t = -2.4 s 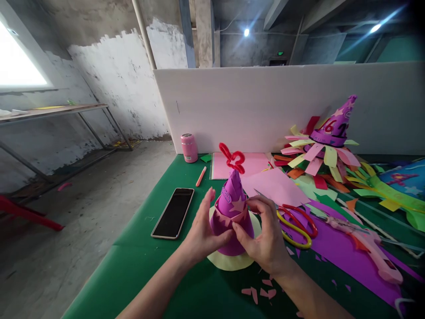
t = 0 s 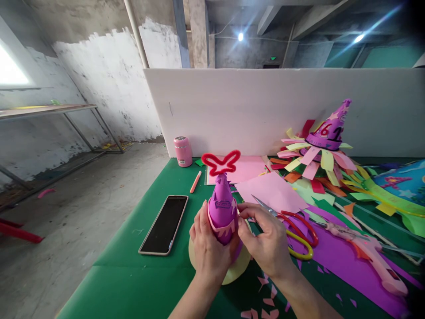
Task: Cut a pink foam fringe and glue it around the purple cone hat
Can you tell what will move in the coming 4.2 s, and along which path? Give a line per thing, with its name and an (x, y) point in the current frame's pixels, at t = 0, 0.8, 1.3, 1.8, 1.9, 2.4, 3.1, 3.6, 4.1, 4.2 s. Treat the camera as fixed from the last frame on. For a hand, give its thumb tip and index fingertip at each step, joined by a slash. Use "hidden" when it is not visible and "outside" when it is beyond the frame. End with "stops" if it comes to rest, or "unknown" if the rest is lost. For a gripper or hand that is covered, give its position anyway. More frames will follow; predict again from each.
pink foam fringe strip: (224, 229) (223, 230) (222, 229) (222, 230) (222, 232) (222, 225) (221, 224) (224, 221) (224, 218) (224, 217)
left hand: (234, 226)/(206, 201) (229, 225)/(204, 202) (230, 225)/(203, 202) (228, 225)/(203, 201) (229, 225)/(204, 201) (231, 223)/(204, 201) (217, 233)/(206, 209) (209, 222)/(215, 225) (213, 217)/(216, 223) (214, 215)/(216, 221)
right hand: (243, 220)/(239, 220) (232, 231)/(234, 234) (234, 230)/(235, 238) (235, 232)/(237, 235) (234, 230)/(236, 227) (235, 223)/(240, 218) (235, 219)/(234, 213) (235, 217)/(235, 211) (235, 212)/(236, 208) (235, 210)/(236, 206)

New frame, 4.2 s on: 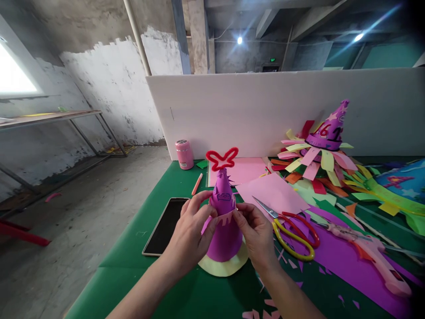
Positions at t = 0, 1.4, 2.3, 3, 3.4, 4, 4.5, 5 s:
left hand: (215, 216)/(217, 222) (226, 213)/(222, 191) (233, 207)/(221, 193) (229, 214)/(218, 194) (221, 217)/(218, 199) (221, 217)/(217, 200) (220, 213)/(216, 203) (223, 214)/(216, 196)
right hand: (235, 211)/(236, 208) (241, 201)/(241, 201) (238, 201)/(240, 199) (236, 213)/(236, 197) (229, 222)/(233, 201) (235, 219)/(231, 216) (235, 218)/(231, 213) (236, 215)/(232, 213)

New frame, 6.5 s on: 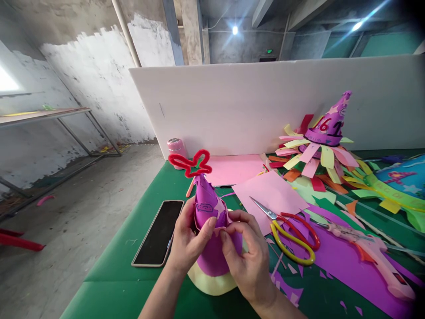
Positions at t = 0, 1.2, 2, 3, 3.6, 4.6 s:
pink hot glue gun: (369, 247) (369, 247) (369, 247) (373, 250) hidden (279, 236)
left hand: (213, 215)/(207, 198) (220, 222)/(209, 201) (217, 221)/(209, 203) (220, 223)/(212, 203) (216, 223)/(208, 203) (217, 223)/(209, 202)
right hand: (226, 233)/(225, 234) (234, 224)/(231, 217) (232, 223)/(228, 218) (365, 256)/(372, 250) unknown

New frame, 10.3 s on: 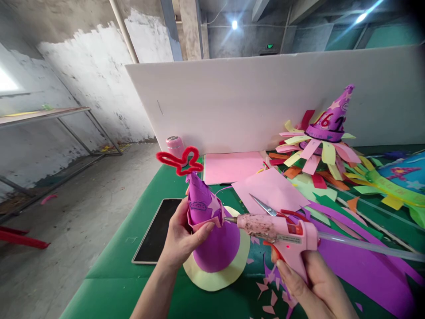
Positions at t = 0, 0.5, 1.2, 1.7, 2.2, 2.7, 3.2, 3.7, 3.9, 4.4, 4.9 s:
purple cone hat with red butterfly top and yellow brim: (209, 226) (209, 227) (209, 227) (208, 226) (203, 230) (200, 239) (200, 240) (200, 239) stops
pink foam fringe strip: (206, 222) (207, 222) (206, 224) (205, 225) (198, 227) (196, 236) (197, 240) (198, 238) (199, 237) stops
pink hot glue gun: (284, 237) (276, 231) (276, 231) (344, 205) (345, 237) stops
left hand: (214, 222)/(205, 201) (214, 223)/(206, 202) (213, 223)/(205, 200) (212, 225)/(204, 202) (205, 226)/(200, 210) (200, 237)/(203, 209) (204, 241)/(208, 213) (205, 240)/(206, 212) (205, 240)/(207, 214) (206, 239)/(205, 213) (203, 237)/(205, 210)
right hand: (280, 259)/(277, 235) (273, 254)/(270, 230) (273, 250)/(270, 230) (333, 222)/(333, 220) unknown

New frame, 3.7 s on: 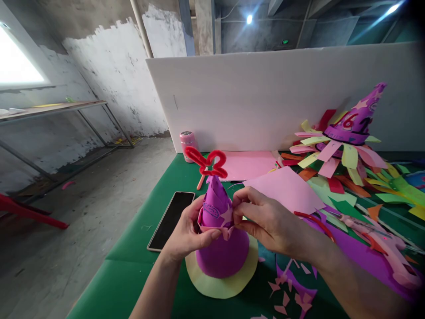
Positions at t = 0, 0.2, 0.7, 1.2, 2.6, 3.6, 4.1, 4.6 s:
pink foam fringe strip: (216, 229) (217, 229) (217, 228) (218, 227) (215, 221) (212, 219) (213, 219) (216, 218)
left hand: (223, 232)/(224, 205) (223, 233)/(224, 207) (223, 231)/(223, 207) (221, 229)/(221, 204) (224, 220)/(214, 190) (221, 215)/(212, 193) (222, 216)/(214, 194) (220, 216)/(212, 190)
right hand: (237, 223)/(234, 230) (239, 223)/(235, 228) (241, 221)/(239, 228) (236, 228)/(239, 215) (235, 216)/(235, 211) (228, 222)/(228, 229) (230, 221)/(230, 228) (233, 222)/(247, 220)

